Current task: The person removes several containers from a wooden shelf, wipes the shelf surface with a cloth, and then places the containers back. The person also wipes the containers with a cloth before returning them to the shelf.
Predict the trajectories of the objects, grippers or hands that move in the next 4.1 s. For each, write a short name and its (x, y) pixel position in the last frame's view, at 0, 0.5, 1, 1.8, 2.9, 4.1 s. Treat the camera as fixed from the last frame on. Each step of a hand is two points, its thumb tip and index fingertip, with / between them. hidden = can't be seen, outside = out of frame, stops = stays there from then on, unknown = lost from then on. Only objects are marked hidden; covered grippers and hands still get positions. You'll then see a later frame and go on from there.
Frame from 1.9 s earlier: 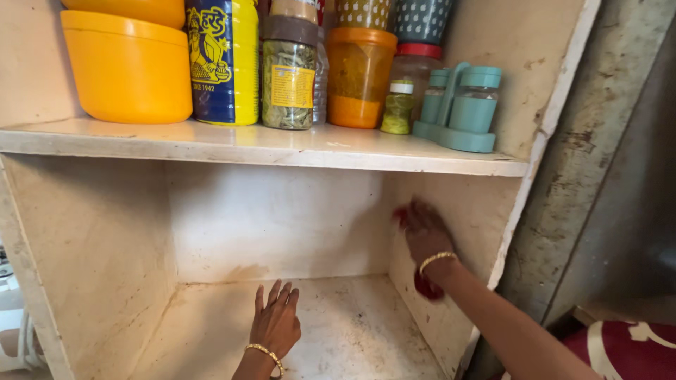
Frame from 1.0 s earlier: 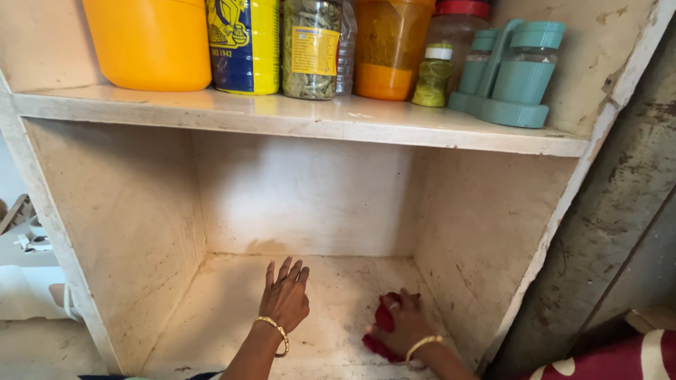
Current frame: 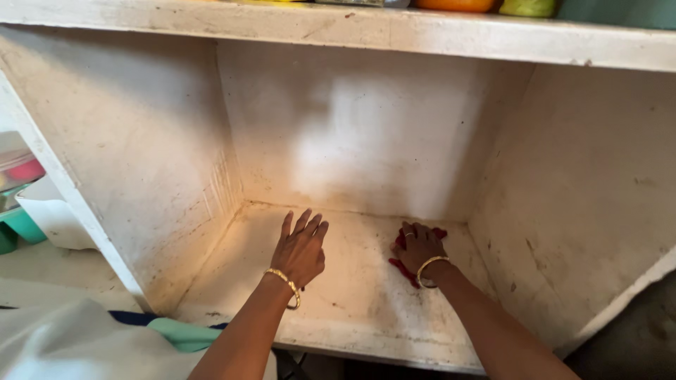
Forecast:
dark red cloth: (410, 251) (413, 318) (406, 295) (406, 234) (356, 262) (445, 261)
left hand: (316, 250)/(322, 224) (334, 260)/(340, 233) (328, 260)/(341, 238) (321, 252)/(324, 227) (325, 253)/(330, 230) (310, 249)/(323, 232)
right hand: (394, 247)/(408, 225) (396, 332)/(401, 296) (398, 288)/(399, 261) (399, 230)/(417, 217) (358, 268)/(356, 244) (444, 275)/(459, 254)

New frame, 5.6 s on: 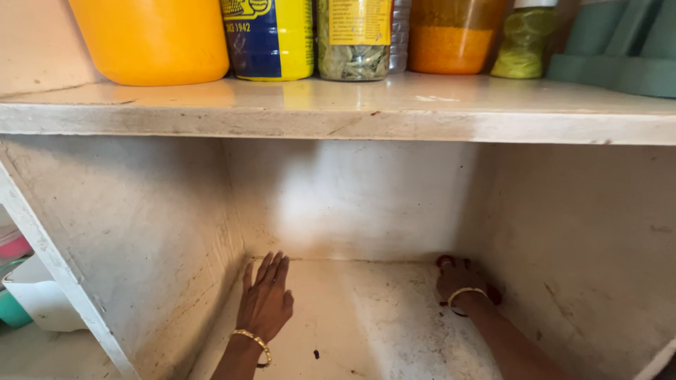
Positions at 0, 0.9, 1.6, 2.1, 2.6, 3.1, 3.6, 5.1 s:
dark red cloth: (459, 274) (413, 285) (504, 359) (507, 371) (439, 365) (373, 329) outside (310, 300)
left hand: (285, 292)/(282, 257) (276, 290)/(282, 253) (317, 338)/(333, 296) (316, 355)/(320, 305) (317, 345)/(321, 298) (289, 338)/(292, 292) (302, 352)/(297, 300) (207, 290)/(186, 253)
right hand: (442, 275)/(448, 266) (410, 279)/(409, 266) (473, 366)/(488, 355) (505, 369)/(515, 361) outside/(415, 371) (371, 375)/(369, 328) outside (302, 324)/(304, 293)

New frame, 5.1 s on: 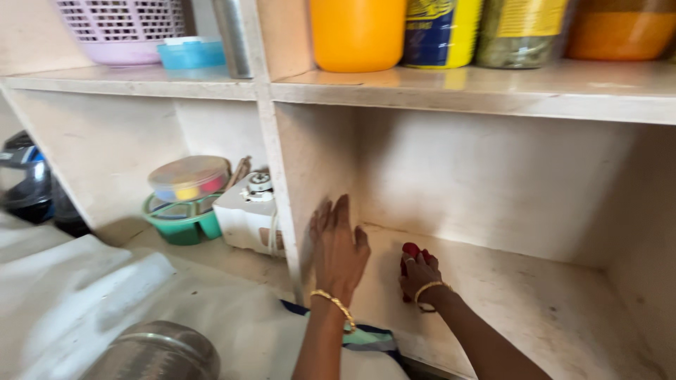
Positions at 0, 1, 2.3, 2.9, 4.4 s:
dark red cloth: (413, 262) (338, 229) (344, 255) (338, 208) (314, 203)
left hand: (357, 228)/(344, 197) (311, 222)/(320, 183) (308, 233)/(309, 194) (306, 226)/(306, 190) (282, 218)/(274, 186)
right hand: (404, 280)/(408, 255) (326, 247)/(341, 224) (324, 261)/(337, 261) (334, 198)/(342, 169) (310, 209)/(316, 174)

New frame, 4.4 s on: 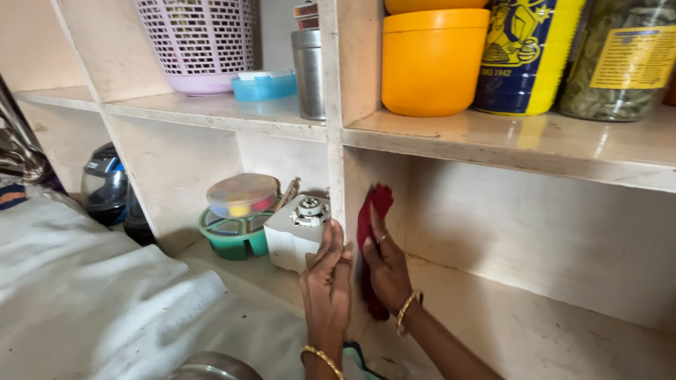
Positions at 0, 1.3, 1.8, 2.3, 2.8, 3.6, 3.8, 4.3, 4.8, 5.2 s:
dark red cloth: (371, 237) (392, 267) (402, 238) (421, 274) (396, 311) outside outside outside outside outside
left hand: (343, 254)/(336, 221) (352, 243)/(339, 213) (353, 242)/(342, 213) (350, 240)/(339, 211) (357, 242)/(341, 211) (426, 347)/(428, 293) outside/(453, 333) outside unknown
right hand: (367, 244)/(374, 208) (398, 220)/(401, 208) (403, 206)/(406, 194) (419, 259)/(432, 253) (388, 318)/(392, 306) outside outside outside unknown

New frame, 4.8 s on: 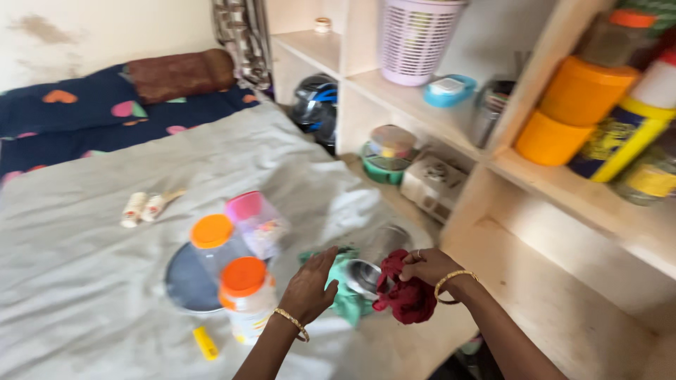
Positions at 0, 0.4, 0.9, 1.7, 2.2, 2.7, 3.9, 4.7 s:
dark red cloth: (405, 289) (326, 253) (316, 226) (306, 239) stops
labelled jar with dark orange lid: (249, 301) (249, 301) (249, 301) (252, 296) (282, 302) (319, 313) (311, 293) (312, 296)
clear jar with yellow-orange lid: (218, 248) (218, 248) (218, 248) (204, 239) (206, 260) (235, 262) stops
steel mixer jar: (377, 260) (377, 260) (377, 260) (377, 260) (377, 260) (377, 260) (373, 221) (377, 225)
left hand: (337, 282)/(335, 246) (236, 270)/(225, 229) (217, 247)/(182, 214) (220, 241)/(193, 218) (226, 264)/(202, 232) (261, 288)/(241, 238) (314, 287)/(298, 247) (320, 297)/(304, 247)
right hand: (405, 278)/(404, 270) (322, 238)/(328, 236) (308, 212)/(318, 208) (239, 293)/(244, 245) (272, 298)/(289, 256) (298, 303)/(321, 266) (393, 218)/(391, 216) (354, 295)/(357, 282)

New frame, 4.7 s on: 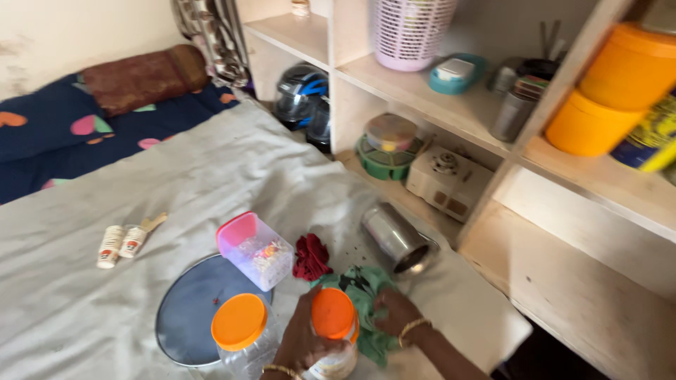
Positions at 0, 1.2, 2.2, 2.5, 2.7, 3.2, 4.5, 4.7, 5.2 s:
mint green cloth: (370, 311) outside outside outside outside outside outside outside outside
labelled jar with dark orange lid: (332, 334) (377, 365) (395, 363) (391, 357) (392, 357) (397, 372) (401, 318) (423, 353) (433, 375)
left hand: (347, 348)/(319, 286) (400, 368)/(394, 317) (414, 378)/(409, 304) (410, 372)/(406, 312) (413, 379)/(408, 310) outside/(416, 315) (415, 303)/(396, 273) (438, 313)/(431, 273) (491, 322)/(450, 263)
right hand: (378, 324)/(379, 307) (374, 347)/(383, 327) (406, 365)/(408, 345) (401, 330)/(413, 313) (419, 322)/(436, 314) (410, 361)/(423, 348) (392, 370)/(441, 324) outside/(487, 301) outside/(505, 304)

